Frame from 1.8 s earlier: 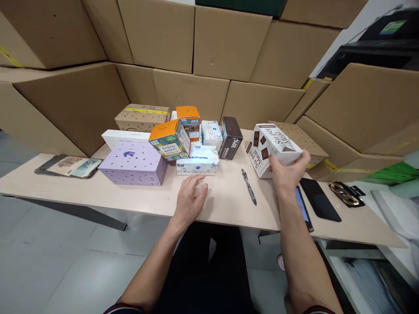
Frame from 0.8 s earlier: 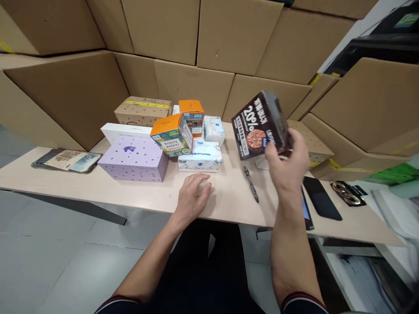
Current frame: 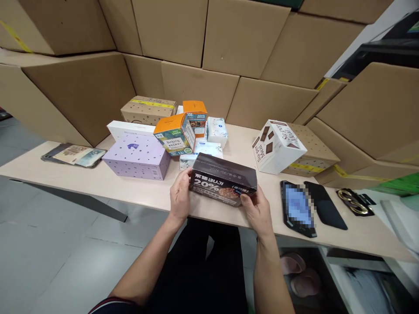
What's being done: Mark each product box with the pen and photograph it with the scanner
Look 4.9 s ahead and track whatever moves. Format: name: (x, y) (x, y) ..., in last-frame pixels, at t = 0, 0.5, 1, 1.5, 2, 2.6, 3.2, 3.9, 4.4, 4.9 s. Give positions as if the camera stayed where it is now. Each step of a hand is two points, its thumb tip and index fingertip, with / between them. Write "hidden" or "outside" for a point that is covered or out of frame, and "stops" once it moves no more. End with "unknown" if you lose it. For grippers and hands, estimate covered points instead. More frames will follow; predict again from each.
dark brown BUJI box: (223, 181) (223, 198) (224, 200) (233, 200) (224, 206) (230, 194) (235, 188) (225, 187) stops
gray and black pen: (251, 174) (251, 174) (251, 174) (251, 174) (251, 174) (251, 174) (251, 174) (251, 174) (270, 187) (293, 203)
left hand: (185, 174)/(193, 166) (178, 179)/(187, 186) (190, 178)/(191, 181) (199, 187)/(201, 173) (202, 192)/(194, 176) (207, 193)/(199, 166) (206, 203)/(196, 166) (202, 192)/(192, 165) (200, 187)/(190, 165) (208, 186)/(195, 165)
right hand: (241, 191)/(241, 175) (248, 211)/(249, 185) (255, 208)/(250, 189) (272, 212)/(256, 193) (250, 207)/(252, 185) (246, 209)/(259, 187) (248, 203)/(255, 186) (259, 194)/(263, 180) (245, 192)/(238, 188) (279, 193)/(287, 184)

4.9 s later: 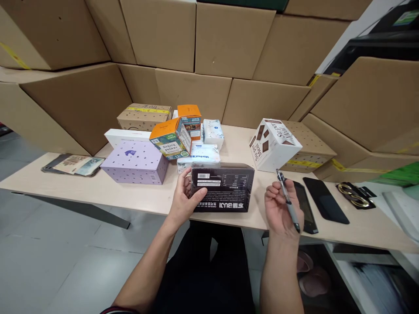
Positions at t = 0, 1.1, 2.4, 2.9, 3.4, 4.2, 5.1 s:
gray and black pen: (288, 201) (236, 217) (241, 218) (240, 218) (247, 219) (272, 208) (336, 244)
left hand: (206, 188)/(192, 168) (211, 194)/(197, 166) (207, 186)/(198, 166) stops
right hand: (277, 192)/(284, 182) (217, 208)/(214, 196) (221, 201)/(221, 191) (220, 199)/(221, 191) (224, 199)/(224, 192) (244, 200)/(242, 190) (377, 278)/(326, 234)

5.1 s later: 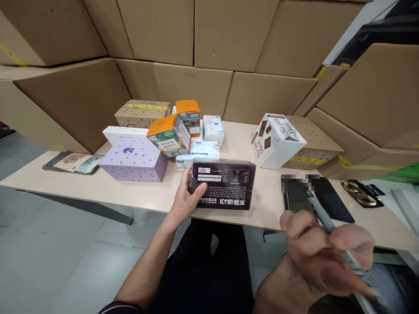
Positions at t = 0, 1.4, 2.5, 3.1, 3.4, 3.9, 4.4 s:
dark brown BUJI box: (223, 185) (221, 182) (222, 184) (223, 182) (222, 183) (219, 175) (219, 175)
gray and black pen: (340, 249) (247, 223) (259, 210) (260, 203) stops
rugged black handheld scanner: (298, 195) (298, 195) (298, 195) (298, 195) (301, 201) (314, 209) (238, 234)
left hand: (207, 182)/(197, 163) (206, 181)/(196, 163) (206, 180)/(196, 163) (206, 180)/(197, 164) (205, 179)/(195, 162) (184, 179)/(177, 167) (204, 217)/(224, 201)
right hand: (386, 286)/(330, 236) (223, 193)/(222, 188) (259, 196)/(250, 184) (284, 201)/(317, 190) (281, 203)/(310, 195) (287, 213)/(322, 201) (229, 244)/(260, 228)

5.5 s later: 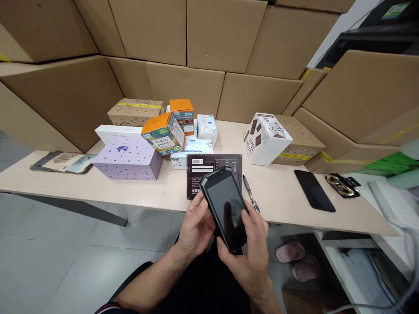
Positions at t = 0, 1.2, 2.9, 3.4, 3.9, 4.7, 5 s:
dark brown BUJI box: (212, 168) (212, 168) (252, 135) (245, 141) stops
rugged black handheld scanner: (226, 208) (291, 196) hidden (285, 192) stops
orange and teal Binking box: (164, 134) (164, 134) (164, 134) (164, 134) (194, 159) (215, 187) (213, 185)
left hand: (210, 201)/(213, 192) (174, 175)/(171, 166) (185, 178)/(179, 166) (173, 141)/(147, 124) (186, 159)/(177, 141) (196, 177)/(206, 166) (195, 173)/(197, 164)
right hand: (222, 231)/(245, 211) (274, 207)/(306, 195) (253, 147)/(271, 133) (239, 157)/(251, 143) (237, 190)/(231, 185) (229, 198)/(226, 182) (235, 194)/(228, 184)

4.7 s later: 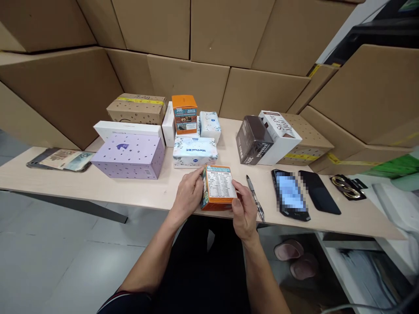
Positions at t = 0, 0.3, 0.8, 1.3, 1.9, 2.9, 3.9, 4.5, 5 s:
gray and black pen: (255, 198) (255, 198) (255, 198) (255, 198) (255, 198) (254, 193) (300, 205) (257, 175) (254, 176)
left hand: (199, 177)/(209, 165) (199, 173)/(200, 163) (202, 182)/(203, 163) (205, 177)/(203, 161) (206, 177)/(211, 165) (218, 189)/(215, 163) (217, 194)/(218, 172) (222, 198)/(222, 186) (222, 199)/(216, 182)
right hand: (234, 199)/(231, 182) (240, 195)/(232, 184) (236, 192)/(238, 181) (242, 194)/(234, 184) (237, 193)/(229, 188) (246, 192)/(248, 182) (281, 194)/(285, 187) (235, 170)/(236, 173) (230, 173)/(228, 180)

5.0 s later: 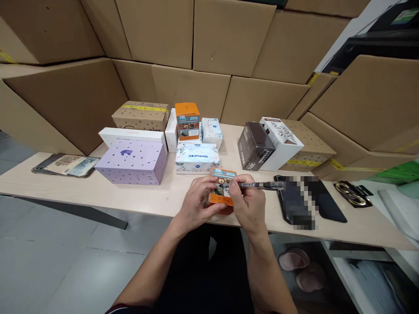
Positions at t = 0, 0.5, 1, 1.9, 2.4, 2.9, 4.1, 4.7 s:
gray and black pen: (258, 185) (259, 185) (261, 184) (248, 189) (249, 191) (249, 191) hidden hidden
rugged black handheld scanner: (295, 202) (295, 202) (295, 202) (295, 202) (295, 202) (292, 198) (243, 206) (242, 203)
left hand: (225, 206)/(218, 189) (225, 206)/(218, 189) (225, 206)/(218, 188) (223, 201)/(219, 189) (223, 202)/(219, 188) (223, 201)/(219, 188) (220, 201)/(218, 179) (218, 202)/(224, 187)
right hand: (233, 180)/(230, 187) (232, 180)/(232, 188) (236, 179)/(233, 186) (244, 192)/(249, 196) (284, 186)/(306, 181) (279, 200)/(299, 193) (230, 216)/(253, 197) (230, 210)/(254, 192)

